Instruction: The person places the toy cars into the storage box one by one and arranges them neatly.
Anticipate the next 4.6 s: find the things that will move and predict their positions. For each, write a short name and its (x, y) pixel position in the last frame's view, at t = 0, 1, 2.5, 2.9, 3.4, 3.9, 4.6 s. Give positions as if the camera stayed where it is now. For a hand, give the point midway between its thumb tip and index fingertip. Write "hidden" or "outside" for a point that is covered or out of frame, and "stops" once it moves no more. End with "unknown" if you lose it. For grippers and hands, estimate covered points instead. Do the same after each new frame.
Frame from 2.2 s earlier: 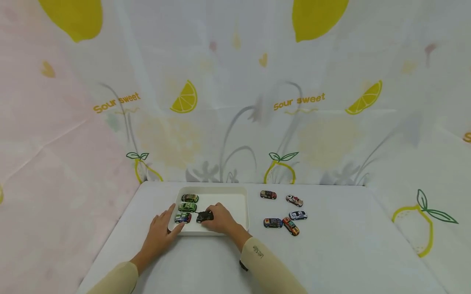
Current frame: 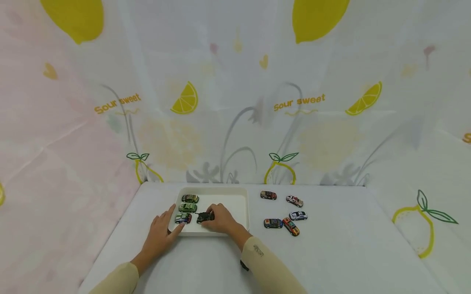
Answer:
right hand: (200, 220) (214, 199) (279, 195) (286, 196) (298, 200) (298, 199) (298, 215)

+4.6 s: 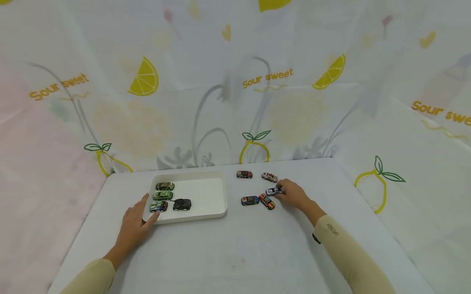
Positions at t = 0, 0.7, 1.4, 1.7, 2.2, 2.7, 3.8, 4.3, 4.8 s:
white and blue toy car: (274, 191) (277, 190) (268, 179) (255, 176) (236, 173) (220, 177) (201, 186) (193, 188) (186, 194)
right hand: (273, 193) (274, 193) (264, 182) (251, 179) (231, 176) (215, 180) (197, 188) (189, 192) (181, 194)

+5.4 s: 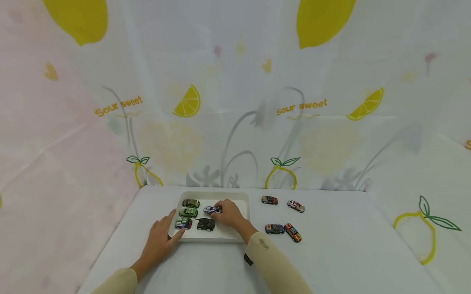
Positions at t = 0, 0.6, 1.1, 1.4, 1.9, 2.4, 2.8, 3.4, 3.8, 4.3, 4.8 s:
right hand: (208, 213) (206, 214) (208, 213) (207, 213) (208, 213) (208, 213) (208, 212) (214, 203) (222, 189) (240, 193) (251, 200)

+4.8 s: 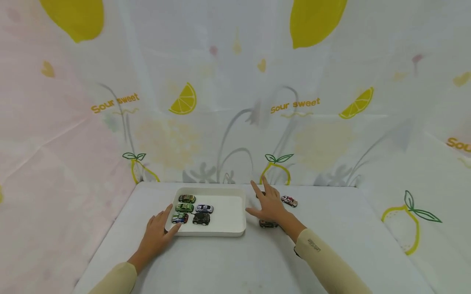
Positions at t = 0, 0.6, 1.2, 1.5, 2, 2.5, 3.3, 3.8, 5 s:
dark blue toy car with orange markings: (268, 223) (268, 223) (268, 223) (268, 223) (268, 223) (268, 223) (262, 221) (256, 217) (232, 192)
right hand: (245, 195) (257, 213) (268, 232) (272, 231) (274, 225) (272, 220) (254, 222) (252, 220) (227, 195)

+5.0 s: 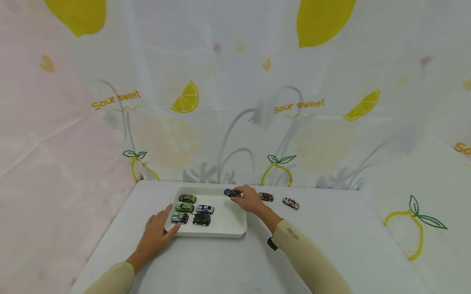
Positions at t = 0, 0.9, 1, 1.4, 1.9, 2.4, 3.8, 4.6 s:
dark blue toy car with orange markings: (233, 193) (214, 198) (214, 198) (212, 199) (211, 200) (209, 199) stops
right hand: (227, 196) (210, 200) (210, 201) (210, 202) (210, 200) stops

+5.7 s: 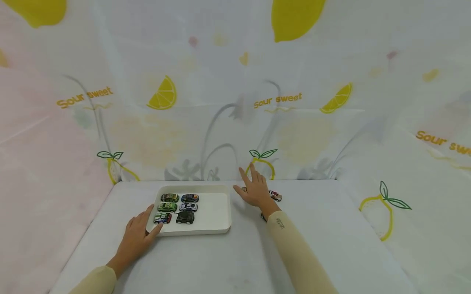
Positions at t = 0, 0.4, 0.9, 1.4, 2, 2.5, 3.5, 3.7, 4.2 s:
white and red toy car: (274, 195) (274, 195) (274, 195) (273, 195) (266, 193) (256, 192) (230, 191) (223, 195) (208, 210)
right hand: (234, 177) (264, 178) (275, 186) (269, 195) (261, 196) (250, 195) (225, 193) (218, 197) (203, 212)

